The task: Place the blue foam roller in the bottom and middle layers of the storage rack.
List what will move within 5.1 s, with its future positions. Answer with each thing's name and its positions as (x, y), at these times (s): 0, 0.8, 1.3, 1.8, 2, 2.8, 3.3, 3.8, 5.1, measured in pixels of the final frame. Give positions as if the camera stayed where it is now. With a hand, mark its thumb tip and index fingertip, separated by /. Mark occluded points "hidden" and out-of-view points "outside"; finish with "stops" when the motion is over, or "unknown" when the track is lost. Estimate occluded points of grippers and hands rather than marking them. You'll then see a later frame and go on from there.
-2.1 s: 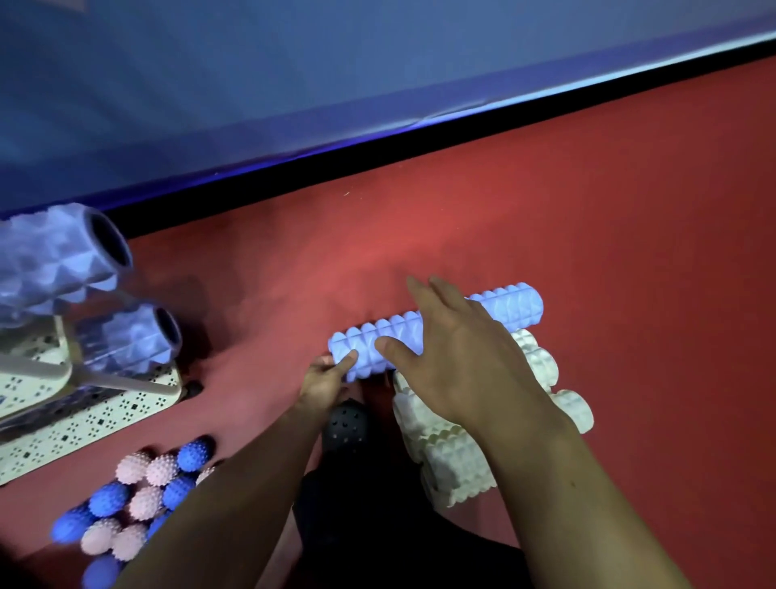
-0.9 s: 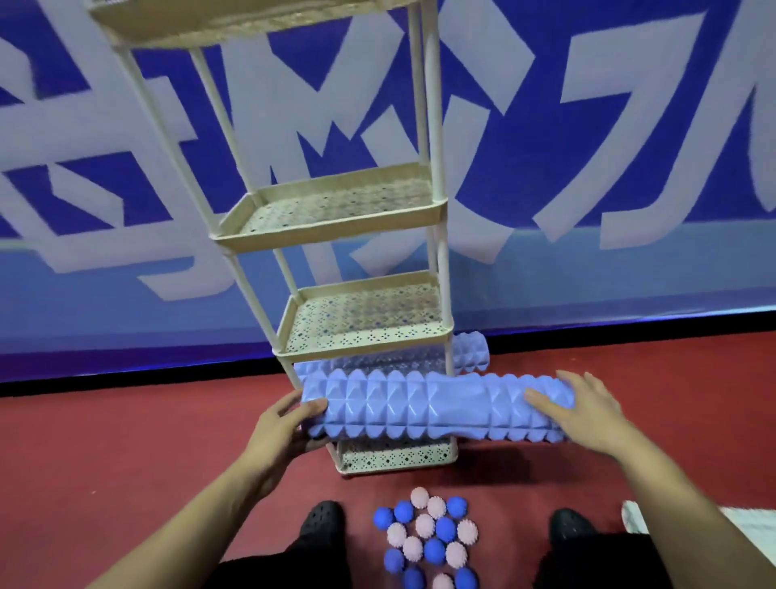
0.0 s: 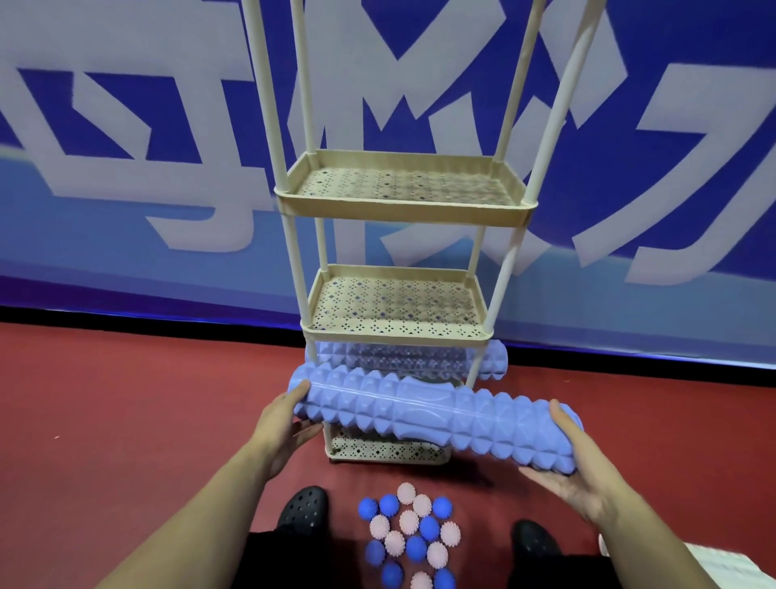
long blue foam roller: (434, 415) (439, 394) (426, 387) (411, 374) (400, 368) (384, 363) (369, 360) (358, 355) (366, 331)
left hand: (311, 385)/(318, 390) (321, 370)/(292, 354) (337, 364)/(316, 339) (331, 354)/(310, 327) (324, 356)/(297, 325) (295, 351)/(289, 324) (258, 321)/(274, 317) (254, 313)/(270, 309) (256, 326)/(260, 320)
right hand: (550, 406)/(534, 417) (545, 406)/(526, 418) (522, 398)/(502, 410) (504, 378)/(496, 396) (487, 382)/(505, 390) (482, 369)/(472, 380) (464, 372)/(471, 380) (441, 373)/(480, 372) (432, 351)/(455, 337)

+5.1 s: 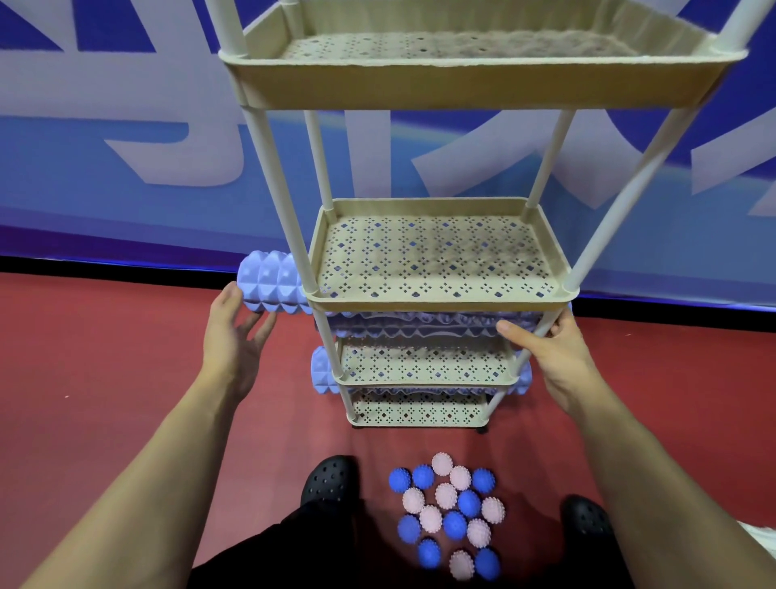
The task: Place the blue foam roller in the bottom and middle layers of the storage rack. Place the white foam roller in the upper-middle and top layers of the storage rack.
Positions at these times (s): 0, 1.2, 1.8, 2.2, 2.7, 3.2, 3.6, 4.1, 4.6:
long blue foam roller: (400, 298) (443, 315) (427, 315) (419, 310) stops
left hand: (250, 290)/(256, 280) (357, 345)/(310, 308) (340, 349)/(291, 308) (340, 355)/(298, 310) (435, 395)/(409, 372) outside outside outside outside
right hand: (496, 325)/(522, 300) (538, 358)/(575, 315) (527, 360)/(565, 329) (528, 361)/(571, 325) (581, 385)/(594, 337) outside outside outside outside

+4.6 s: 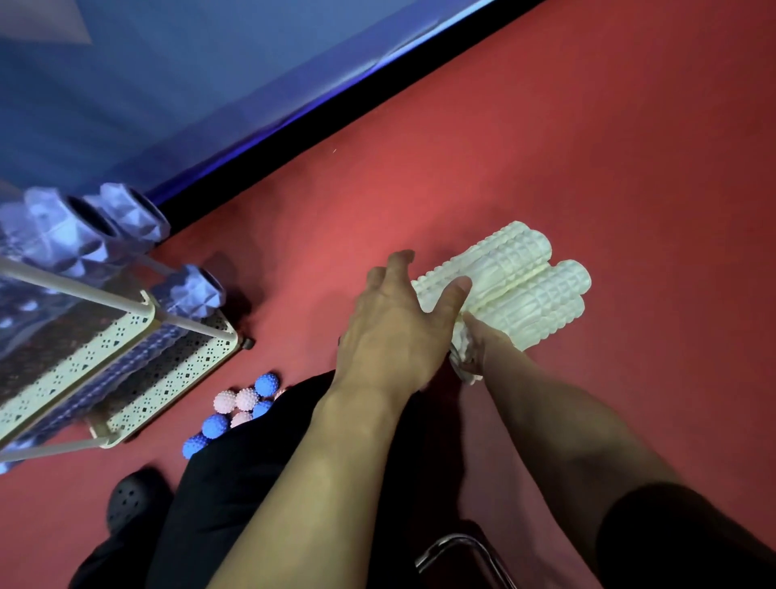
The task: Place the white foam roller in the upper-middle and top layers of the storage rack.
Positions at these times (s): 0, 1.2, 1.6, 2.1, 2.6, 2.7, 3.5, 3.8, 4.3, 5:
white foam roller: (524, 308) (351, 240) outside outside outside outside outside outside outside outside
white foam roller: (489, 274) (489, 274) hidden hidden hidden hidden hidden hidden hidden (476, 286)
left hand: (463, 276)/(413, 243) (45, 481)/(123, 350) unknown
right hand: (465, 307)/(469, 334) (131, 477)/(140, 370) unknown

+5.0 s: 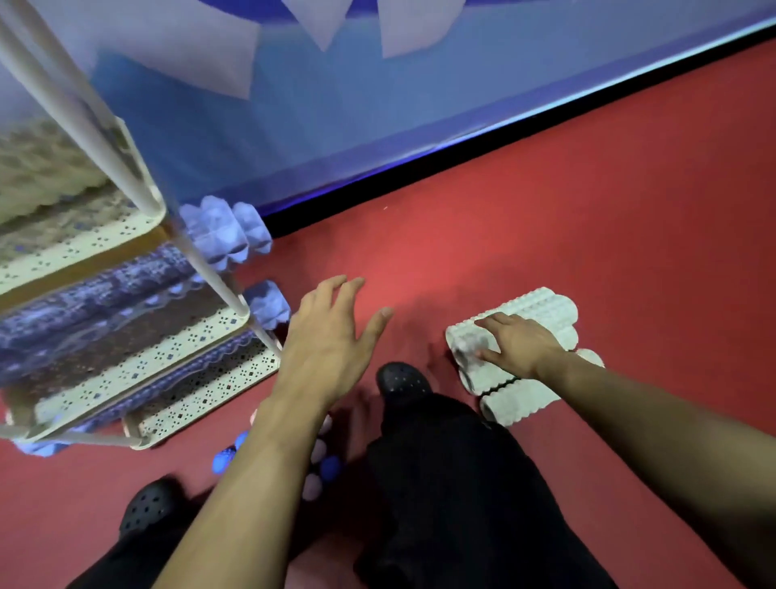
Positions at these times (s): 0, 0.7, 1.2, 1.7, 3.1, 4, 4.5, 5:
white foam roller: (519, 334) (520, 334) (485, 293) (274, 247) (24, 247) (74, 219) (53, 233) (64, 236)
left hand: (387, 308)/(361, 279) (387, 300)/(364, 278) (375, 314)/(344, 277) (124, 394)/(6, 257) outside outside outside outside
right hand: (474, 351)/(478, 321) (470, 375)/(465, 334) (461, 298)/(483, 258) (219, 237)/(285, 159) (196, 311)/(219, 268) (140, 342)/(166, 279) (132, 342)/(161, 278) (139, 349)/(164, 292)

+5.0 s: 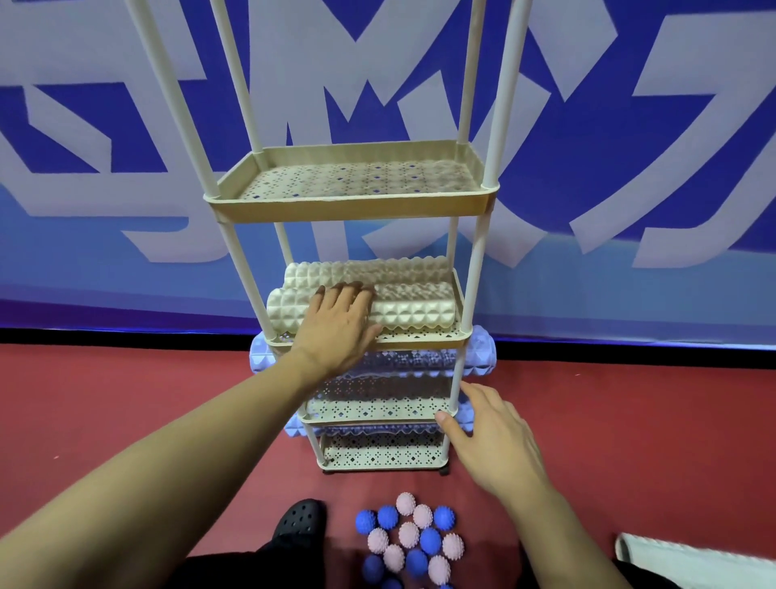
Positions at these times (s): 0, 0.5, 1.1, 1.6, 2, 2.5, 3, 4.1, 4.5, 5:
white foam roller: outside outside outside outside outside (724, 586) (725, 463) (384, 381) (388, 331) (359, 273)
left hand: (380, 323)/(367, 291) (465, 437)/(444, 402) (585, 449)/(554, 415) (604, 471)/(581, 438) (606, 476)/(580, 445) (615, 487)/(586, 444) (619, 463)/(550, 392) (420, 438)/(407, 326) (393, 372)/(399, 295) (361, 300)/(370, 249)
right hand: (441, 409)/(456, 380) (465, 439)/(478, 401) (660, 523)/(666, 490) outside outside (659, 569)/(691, 541) (679, 476)/(730, 429) (581, 363)/(521, 353) (512, 336)/(494, 333) (470, 309)/(459, 311)

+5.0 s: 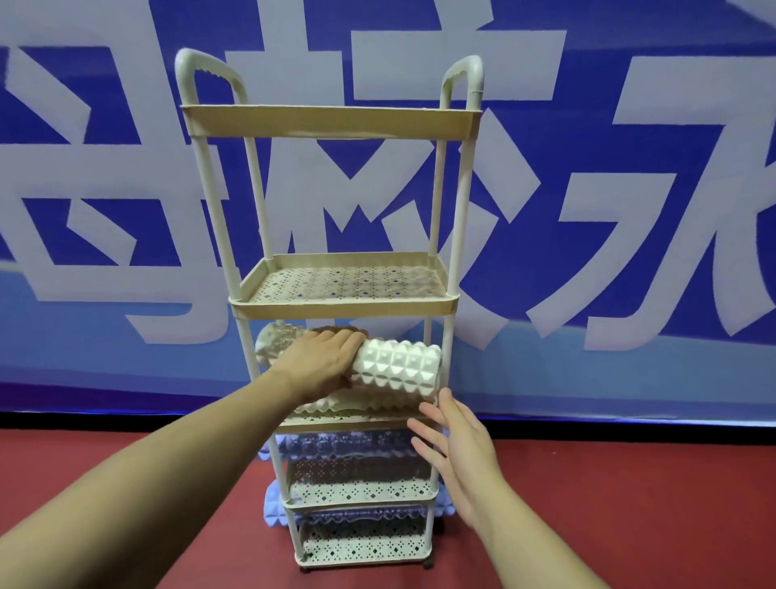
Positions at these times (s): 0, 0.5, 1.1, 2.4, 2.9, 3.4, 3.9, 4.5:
white foam roller: outside outside outside outside (635, 563) (486, 428) (356, 306) (352, 233)
left hand: (351, 383)/(359, 339) (375, 364)/(367, 319) (448, 447)/(435, 435) (534, 584)/(523, 572) (549, 500)/(535, 475) (497, 462)/(466, 399) (361, 355)/(356, 274) (360, 264)/(359, 201)
right hand: (441, 391)/(432, 392) (457, 414)/(449, 416) (509, 469)/(512, 451) outside (617, 514)/(650, 507) (587, 384)/(561, 399) (497, 264)/(461, 292) (453, 228)/(447, 260)

